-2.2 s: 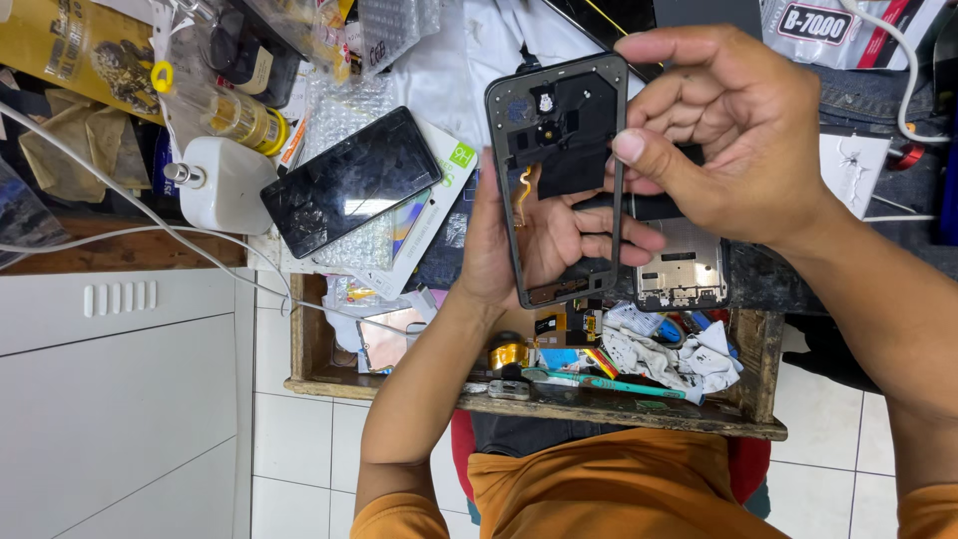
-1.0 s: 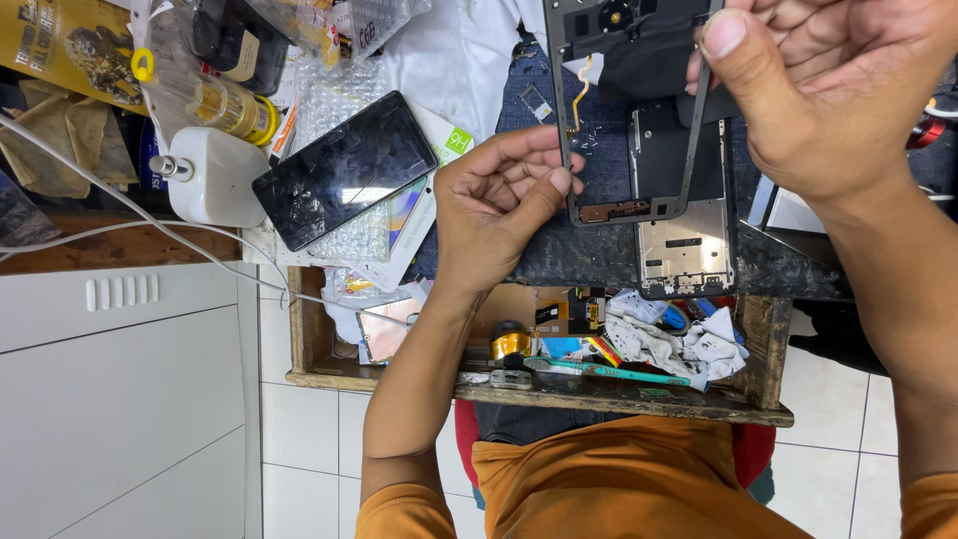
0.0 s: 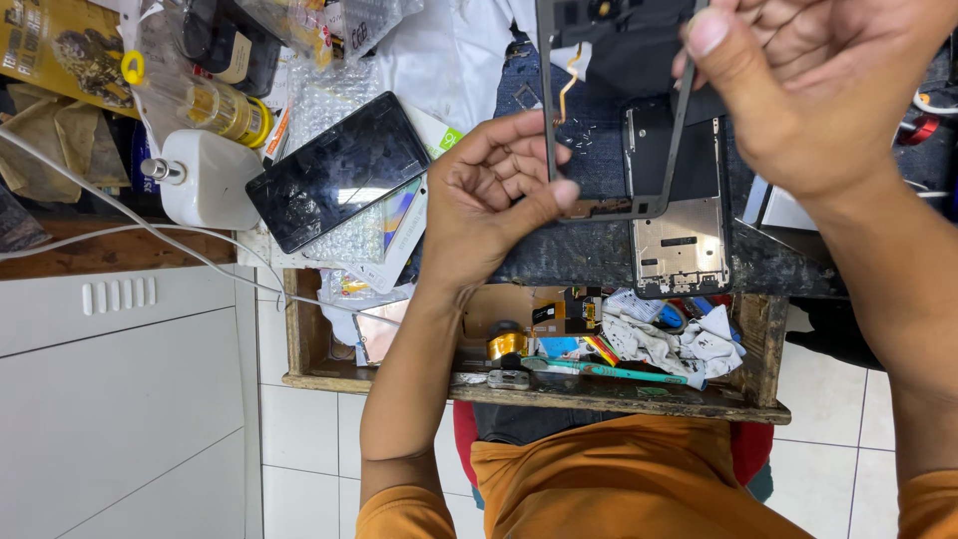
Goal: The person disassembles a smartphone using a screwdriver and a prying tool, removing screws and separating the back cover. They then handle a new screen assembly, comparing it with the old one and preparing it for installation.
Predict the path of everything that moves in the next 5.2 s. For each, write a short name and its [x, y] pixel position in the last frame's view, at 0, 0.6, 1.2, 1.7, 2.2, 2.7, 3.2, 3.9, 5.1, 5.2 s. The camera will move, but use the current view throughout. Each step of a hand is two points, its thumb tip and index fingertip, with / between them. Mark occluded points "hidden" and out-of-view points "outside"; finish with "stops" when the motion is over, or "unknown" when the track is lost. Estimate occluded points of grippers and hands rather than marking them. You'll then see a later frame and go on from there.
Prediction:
dark grey phone mid-frame: [617, 82] [606, 89] [567, 65] [572, 64] [533, 60] [514, 55] [516, 80] [486, 174] [508, 179] [543, 184]
left hand: [564, 192]/[548, 124] [549, 190]/[541, 153] [553, 180]/[542, 139] [572, 194]/[565, 158] [486, 159]/[490, 118] [456, 157]/[464, 108] [436, 158]/[467, 131] [370, 144]/[517, 109] [393, 145]/[555, 106] [421, 145]/[586, 112]
right hand: [718, 38]/[731, 26] [707, 48]/[720, 26] [596, 133]/[597, 111] [583, 181]/[599, 175] [678, 99]/[692, 140] [614, 140]/[605, 113] [607, 167]/[602, 130] [581, 239]/[588, 226] unknown

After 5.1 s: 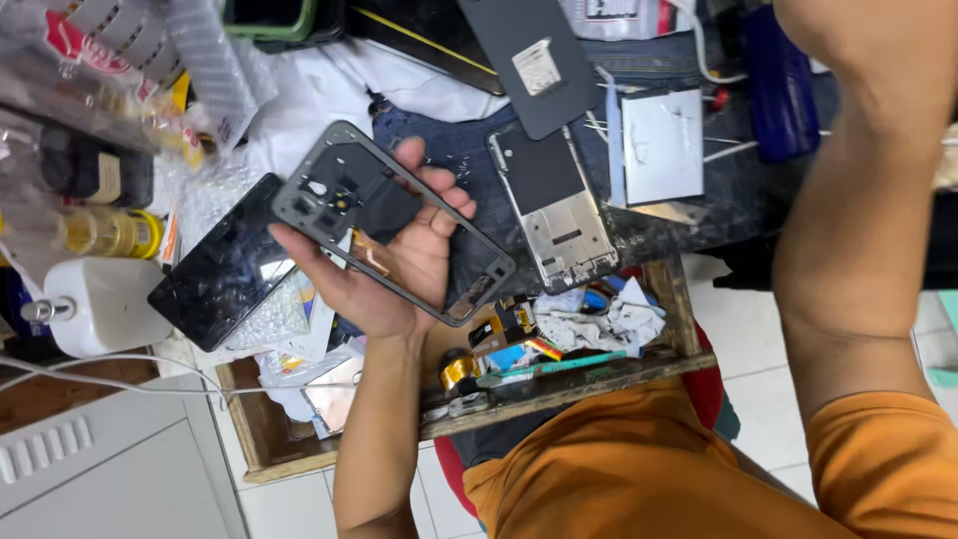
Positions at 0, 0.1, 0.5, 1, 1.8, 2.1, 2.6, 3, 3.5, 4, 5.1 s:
dark grey phone mid-frame: [392, 222] [426, 217] [461, 240] [406, 277] [410, 278] [408, 275] [407, 272] [403, 279] [404, 281] [410, 280] [473, 296]
blue rotary tool with thin metal shaft: [778, 82] [783, 89] [684, 242] [603, 369] [583, 370] [580, 371] [576, 373] [584, 380] [584, 383] [583, 379] [559, 386]
left hand: [272, 224]/[411, 147] [300, 216]/[441, 144] [318, 256]/[456, 164] [290, 308]/[384, 215] [307, 290]/[397, 215] [307, 284]/[393, 213] [310, 280]/[394, 210] [285, 289]/[402, 211] [291, 264]/[421, 211] [297, 265]/[425, 210] [391, 253]/[415, 180]

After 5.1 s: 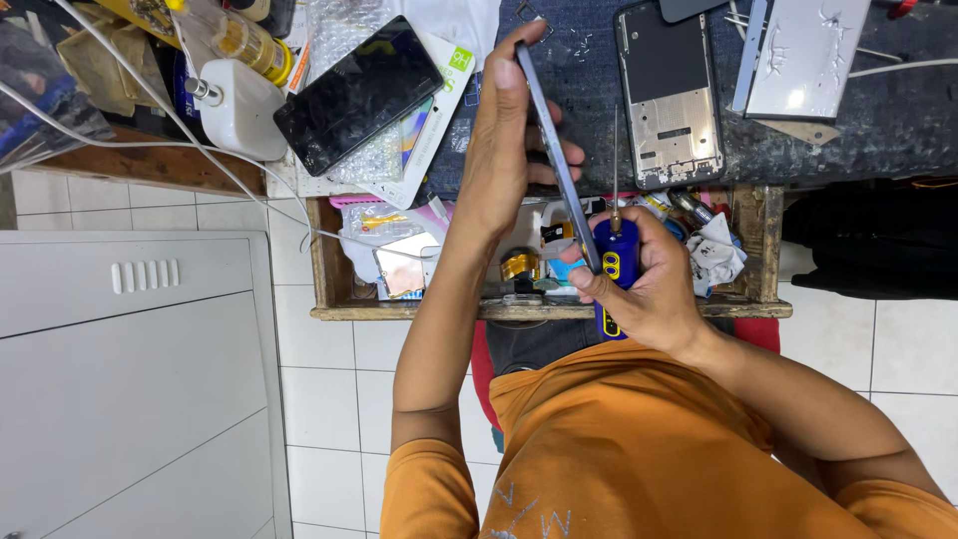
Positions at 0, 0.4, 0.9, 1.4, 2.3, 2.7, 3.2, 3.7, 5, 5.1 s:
dark grey phone mid-frame: [557, 157] [547, 151] [545, 153] [548, 149] [534, 177] [535, 197] [471, 207] [498, 201] [518, 180] [520, 177]
blue rotary tool with thin metal shaft: [614, 274] [605, 277] [605, 279] [608, 266] [556, 281] [515, 305] [643, 300] [643, 308] [621, 332] [615, 335]
left hand: [500, 75]/[530, 29] [496, 66]/[529, 40] [488, 67]/[529, 45] [484, 82]/[522, 23] [449, 188]/[534, 70] [501, 182]/[597, 99] [428, 172]/[545, 106] [472, 157]/[563, 96] [500, 131]/[591, 65] [503, 130]/[593, 63]
right hand: [573, 272]/[591, 235] [566, 274]/[577, 236] [563, 274]/[575, 238] [561, 280]/[584, 232] [515, 297]/[535, 248] [494, 323]/[492, 273] [624, 318]/[629, 259] [623, 324]/[626, 273] [603, 347]/[600, 290] [597, 351]/[594, 295]

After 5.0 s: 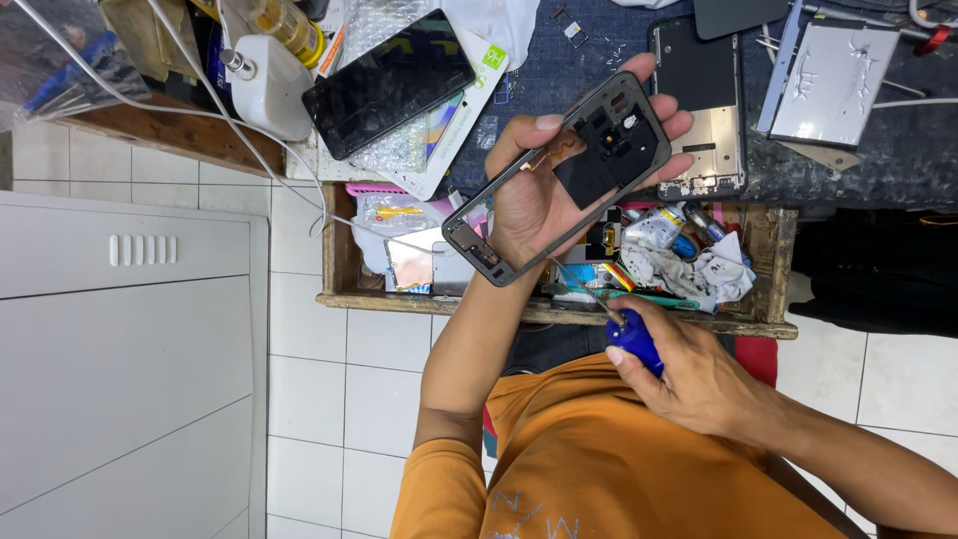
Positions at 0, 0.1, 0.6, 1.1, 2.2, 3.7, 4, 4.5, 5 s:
dark grey phone mid-frame: [557, 178] [559, 176] [557, 172] [562, 171] [562, 164] [504, 143] [535, 155] [584, 175] [571, 201]
blue rotary tool with thin metal shaft: [635, 341] [629, 344] [635, 341] [618, 353] [626, 342] [621, 364] [624, 310] [650, 300] [653, 315]
left hand: [548, 127]/[643, 74] [551, 126]/[645, 72] [549, 124]/[639, 72] [553, 124]/[640, 71] [549, 116]/[640, 65] [435, 111]/[489, 51] [455, 139]/[513, 58] [473, 130]/[556, 21] [484, 154]/[549, 58]
right hand: [616, 354]/[618, 299] [609, 358]/[611, 302] [616, 355]/[616, 298] [599, 368]/[597, 310] [609, 356]/[607, 297] [596, 382]/[590, 321] [577, 326]/[596, 272] [600, 298]/[624, 258] [603, 314]/[628, 272]

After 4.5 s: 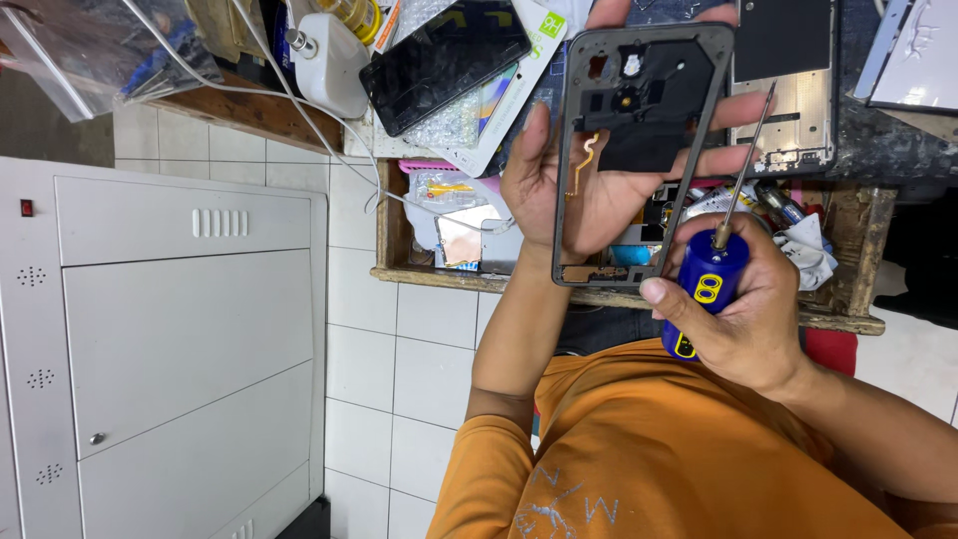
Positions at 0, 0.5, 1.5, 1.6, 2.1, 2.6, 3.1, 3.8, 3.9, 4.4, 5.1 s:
dark grey phone mid-frame: [638, 156] [623, 183] [597, 221] [596, 222] [595, 223] [597, 223] [598, 225] [597, 233] stops
blue rotary tool with thin metal shaft: [704, 289] [707, 305] [700, 268] [701, 269] [700, 264] [696, 264] [692, 262] [726, 286] [726, 301] [721, 267] [722, 254]
left hand: [523, 109]/outside [534, 133]/[605, 34] [552, 168]/[621, 132] [551, 164]/[622, 132] [553, 160]/[625, 132] [555, 163]/[626, 135] [557, 166]/[628, 139] [557, 170]/[633, 149] [556, 172]/[633, 146] [572, 167]/[645, 153] [571, 166]/[643, 154]
right hand: [649, 285]/[677, 244] [651, 302]/[681, 259] [677, 275]/[691, 243] [677, 274]/[692, 240] [675, 272]/[692, 238] [669, 268]/[688, 233] [667, 271]/[681, 236] [696, 286]/[684, 245] [695, 294]/[672, 260] [693, 277]/[704, 232] [695, 267]/[706, 222]

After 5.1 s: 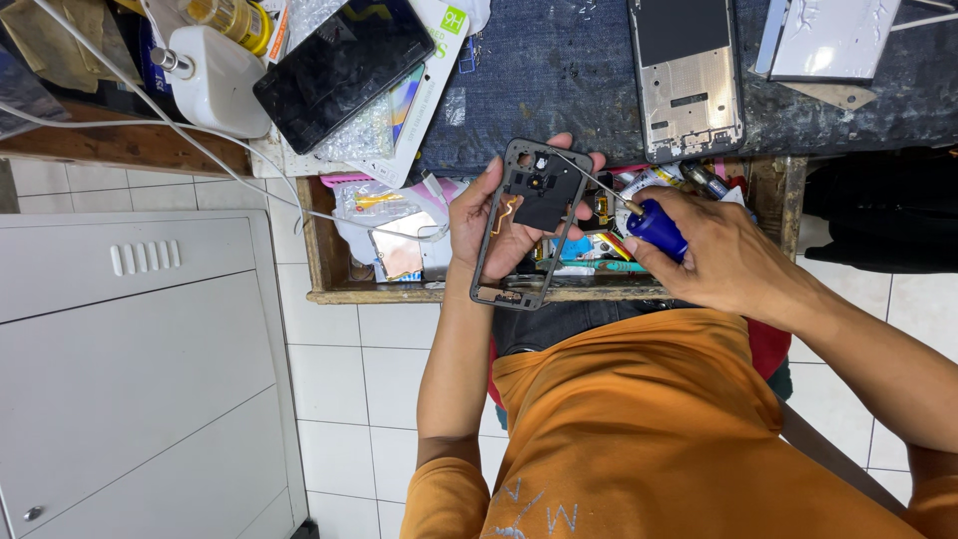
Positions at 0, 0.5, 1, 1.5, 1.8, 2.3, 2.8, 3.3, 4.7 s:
dark grey phone mid-frame: [531, 225] [530, 222] [532, 224] [531, 224] [531, 225] [531, 224] [534, 224] [534, 225] [497, 60]
blue rotary tool with thin metal shaft: [657, 231] [648, 224] [642, 220] [639, 222] [637, 222] [637, 221] [645, 236] [634, 233] [685, 279]
left hand: [494, 157]/[567, 135] [494, 156]/[567, 135] [498, 156]/[569, 136] [496, 156]/[569, 135] [496, 157]/[569, 136] [497, 157]/[568, 135] [497, 157]/[570, 137] [499, 161]/[570, 138] [483, 21]/outside
right hand: [631, 247]/[639, 198] [623, 244]/[630, 194] [616, 240]/[624, 195] [613, 242]/[619, 196] [613, 243]/[619, 198] [613, 242]/[618, 193] [617, 256]/[625, 205] [611, 251]/[615, 199] [653, 276]/[625, 241]

